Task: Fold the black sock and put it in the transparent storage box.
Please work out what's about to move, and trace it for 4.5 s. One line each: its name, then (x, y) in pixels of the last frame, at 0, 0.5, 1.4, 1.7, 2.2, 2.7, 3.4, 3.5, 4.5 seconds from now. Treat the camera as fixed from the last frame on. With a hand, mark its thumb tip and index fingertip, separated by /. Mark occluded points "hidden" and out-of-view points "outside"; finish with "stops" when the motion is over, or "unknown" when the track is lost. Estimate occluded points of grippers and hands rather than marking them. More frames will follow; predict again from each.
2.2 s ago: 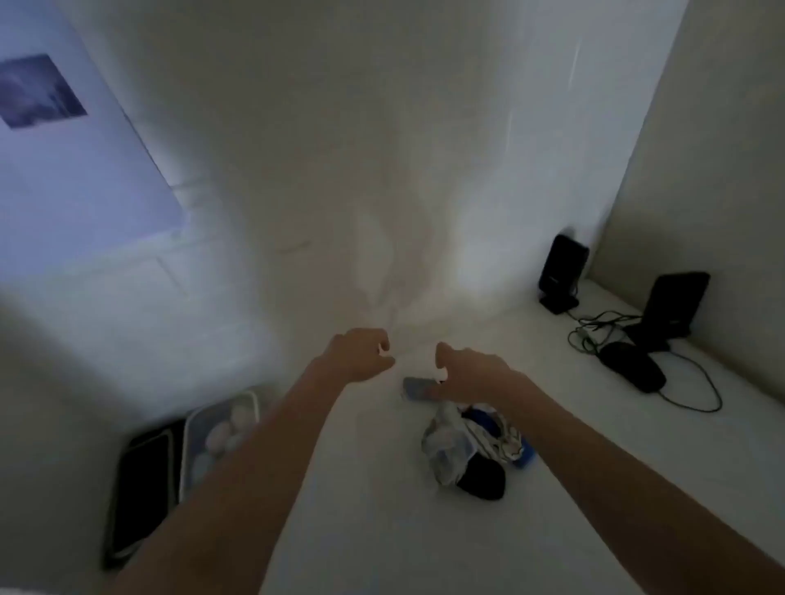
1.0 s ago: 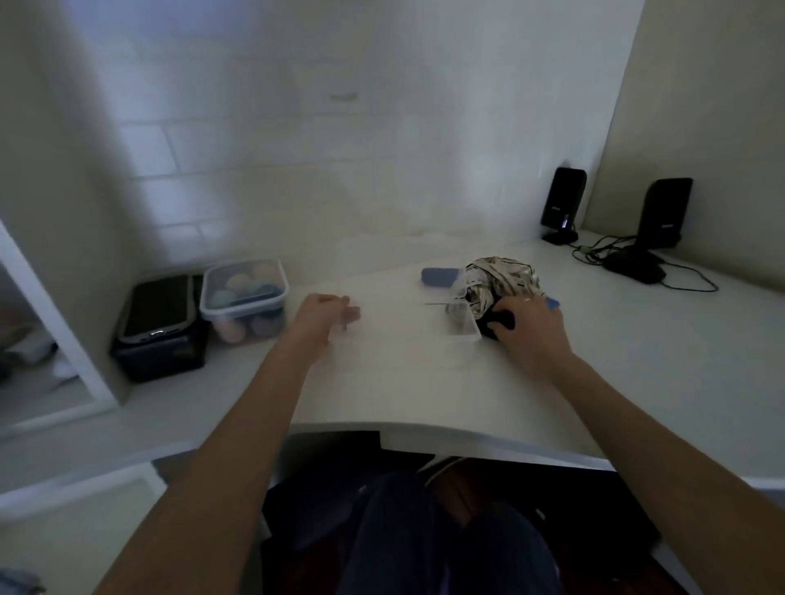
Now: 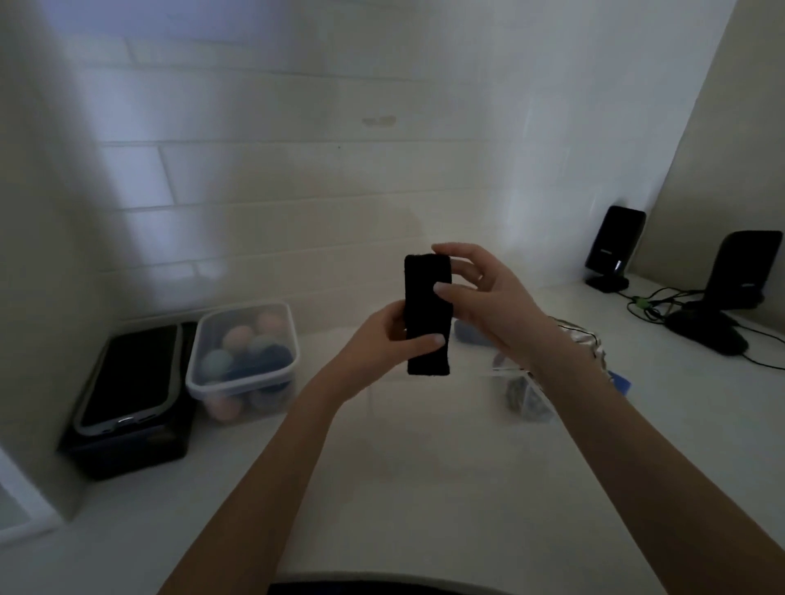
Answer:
black sock: (427, 314) (413, 312) (432, 324) (420, 339) (409, 327) (406, 332) (408, 408) (402, 420) (392, 436)
left hand: (443, 337)/(438, 308) (418, 334)/(424, 303) (432, 342)/(439, 333) (414, 319)/(429, 316) (399, 317)/(419, 302) (407, 312)/(413, 302) (371, 339)/(380, 350) (368, 353)/(376, 366) (374, 371)/(379, 384)
right hand: (436, 289)/(432, 253) (410, 314)/(410, 316) (425, 308)/(419, 296) (426, 332)/(409, 303) (427, 335)/(397, 314) (434, 348)/(397, 328) (404, 378)/(424, 374) (401, 390)/(418, 382) (381, 436)/(390, 425)

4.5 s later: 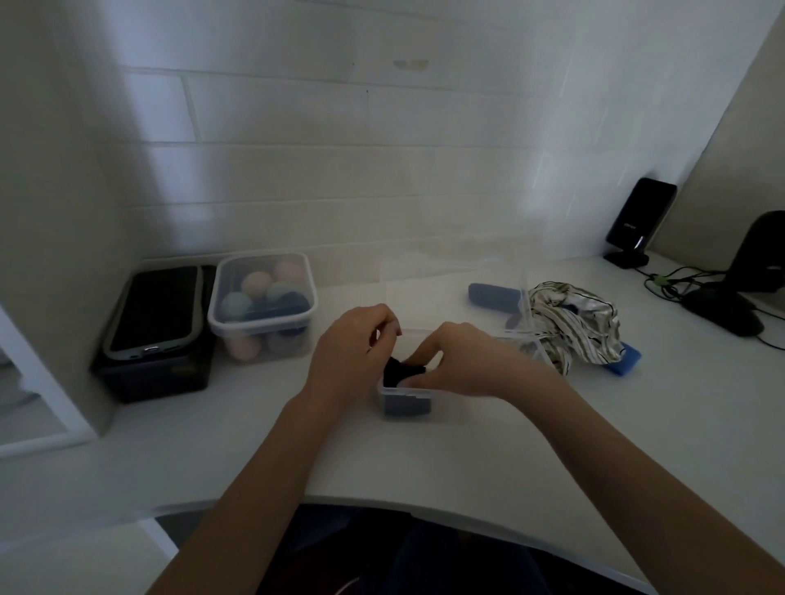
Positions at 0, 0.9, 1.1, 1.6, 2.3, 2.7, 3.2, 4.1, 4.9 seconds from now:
black sock: (495, 297) (495, 297) (495, 297) (493, 300) (536, 232) (488, 264) (471, 285) (480, 239) (427, 258)
left hand: (391, 322)/(395, 335) (386, 321)/(392, 317) (381, 314)/(389, 311) (383, 319)/(388, 320) (383, 319)/(389, 317) (491, 287)/(484, 247) (474, 276)/(484, 275) (466, 279)/(458, 265) (420, 255)/(416, 237)
right hand: (395, 383)/(402, 374) (405, 335)/(409, 334) (495, 259)/(491, 272) (485, 320)/(494, 305) (557, 231)/(535, 196) (501, 246)/(483, 211) (495, 252)/(476, 239) (482, 236)/(482, 227) (429, 287)/(425, 272)

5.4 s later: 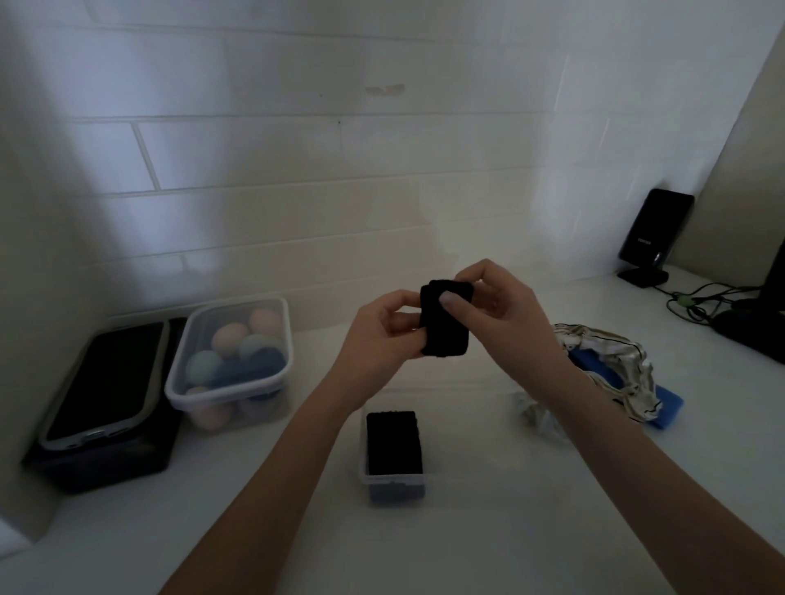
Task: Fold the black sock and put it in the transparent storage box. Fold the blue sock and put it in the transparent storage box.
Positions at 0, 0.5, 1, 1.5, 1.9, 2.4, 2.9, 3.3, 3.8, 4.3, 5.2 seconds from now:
black sock: (395, 451) (395, 451) (394, 466) (388, 499) stops
black sock: (445, 318) (447, 330) (447, 446) (434, 462) (436, 461) (436, 470) (427, 475) (440, 484) stops
black sock: hidden hidden hidden hidden hidden hidden hidden hidden hidden (638, 366) (620, 284)
striped cream cloth: (604, 371) (604, 371) (604, 371) (604, 371) (604, 371) (604, 371) (604, 371) (604, 371) (604, 371) (599, 414) (604, 434)
left hand: (432, 332)/(441, 309) (441, 327)/(438, 331) (401, 450)/(408, 441) (398, 454)/(404, 449) (411, 445)/(431, 437) (432, 454)/(410, 447) (428, 402)/(419, 431) (413, 378)/(419, 418) (551, 380)/(523, 412) (588, 373)/(593, 368) (629, 317)/(582, 264)
right hand: (441, 295)/(450, 296) (451, 296)/(468, 288) (443, 414)/(455, 413) (434, 449)/(420, 430) (420, 454)/(410, 434) (417, 463)/(424, 449) (430, 462)/(408, 420) (531, 369)/(511, 357) (602, 403)/(623, 350) (673, 361)/(664, 338) (663, 259)/(646, 237)

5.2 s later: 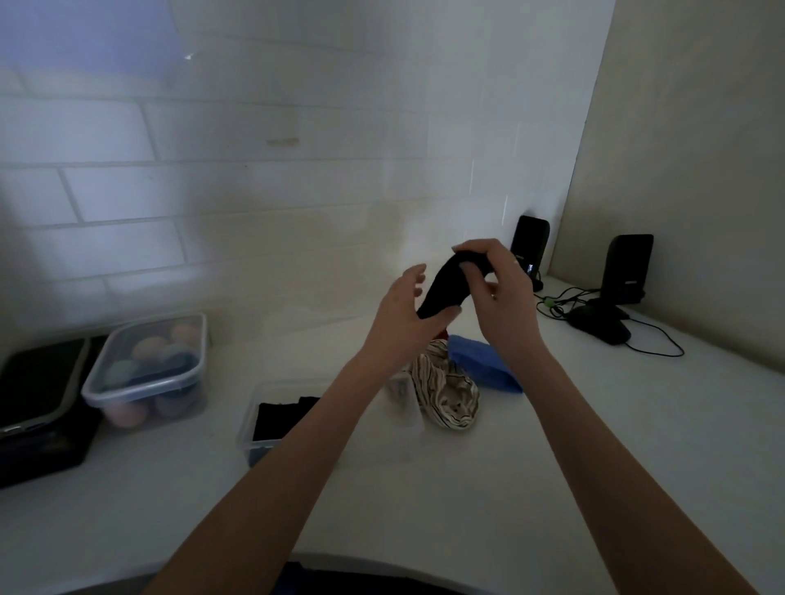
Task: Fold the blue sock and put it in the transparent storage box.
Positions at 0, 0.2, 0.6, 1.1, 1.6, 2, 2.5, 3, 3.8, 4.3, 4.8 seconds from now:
black sock: (449, 282) (435, 281) (410, 303) (382, 338) (395, 350) (370, 332) (376, 367) (354, 414) (336, 429) (337, 433) (345, 433)
left hand: (458, 306)/(432, 271) (443, 292)/(445, 289) (428, 321)/(427, 311) (391, 334)/(404, 324) (397, 323)/(416, 326) (388, 345)/(360, 282) (360, 356)/(367, 315) (330, 373)/(337, 357) (312, 417)/(335, 411) (303, 413)/(338, 424) (293, 403)/(333, 414)
right hand: (469, 262)/(457, 248) (451, 263)/(462, 230) (416, 296)/(410, 280) (408, 332)/(381, 293) (421, 333)/(394, 306) (417, 305)/(393, 331) (371, 335)/(372, 339) (356, 383)/(363, 372) (348, 422)/(337, 407) (342, 419)/(336, 414) (363, 401)/(340, 394)

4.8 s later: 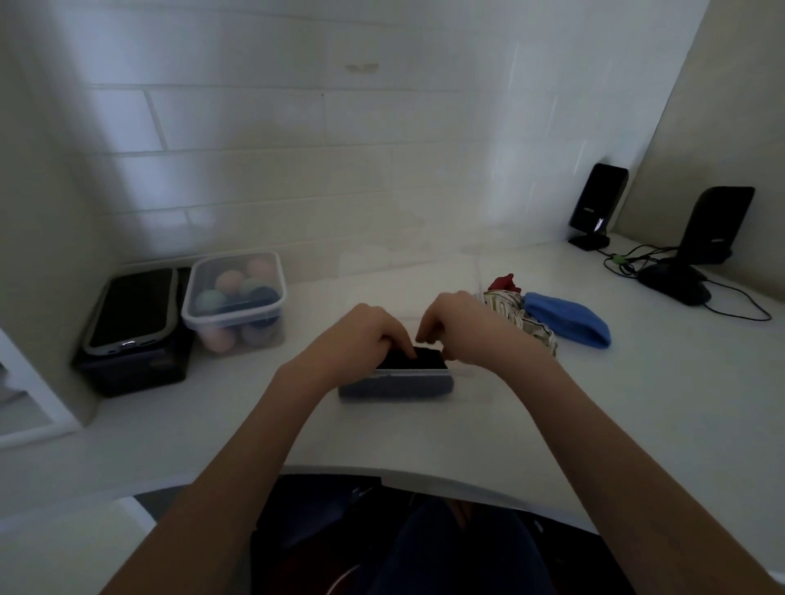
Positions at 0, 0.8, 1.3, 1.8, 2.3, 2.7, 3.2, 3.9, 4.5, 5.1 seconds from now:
blue sock: (567, 319) (560, 321) (532, 287) (454, 294) (437, 277) (442, 286) (464, 314) (482, 325) (470, 372) (471, 373)
left hand: (375, 339)/(412, 352) (370, 324)/(408, 335) (405, 296)/(431, 286) (473, 273)/(487, 283) (445, 257)/(463, 262) (443, 292)/(458, 273) (455, 320)/(478, 317) (432, 308)/(423, 332) (406, 356)/(456, 352) (418, 355)/(457, 359)
right hand: (441, 342)/(416, 335) (514, 317)/(525, 306) (542, 257)/(531, 244) (445, 332)/(431, 292) (448, 311)/(434, 285) (442, 270)/(437, 261) (466, 283)/(475, 270) (484, 287)/(492, 297) (460, 346)/(466, 348) (467, 363)/(472, 355)

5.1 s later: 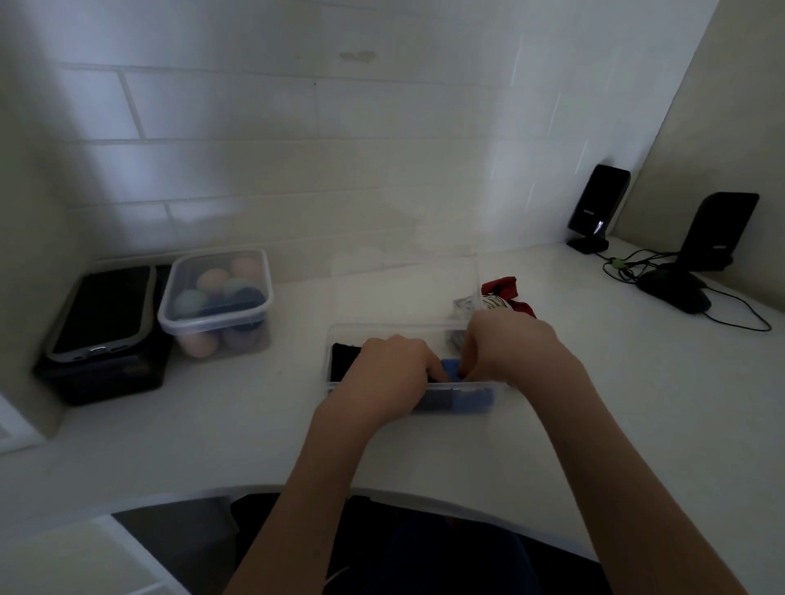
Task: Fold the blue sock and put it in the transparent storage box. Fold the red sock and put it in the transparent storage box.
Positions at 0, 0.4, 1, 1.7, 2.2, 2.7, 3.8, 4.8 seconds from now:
red sock: (507, 296) (507, 296) (508, 290) (516, 285) (464, 275) (423, 281) (426, 302) (363, 363)
left hand: (411, 364)/(453, 369) (404, 368)/(446, 377) (395, 350)/(438, 330) (416, 346)/(454, 346) (435, 274)/(444, 276) (421, 278)/(427, 268) (404, 313)/(398, 286) (338, 345)/(369, 333)
right hand: (462, 373)/(468, 364) (456, 356)/(458, 350) (519, 296)/(509, 286) (519, 294)/(525, 292) (460, 289)/(444, 279) (406, 331)/(420, 305) (427, 281)/(419, 281) (372, 367)/(362, 344)

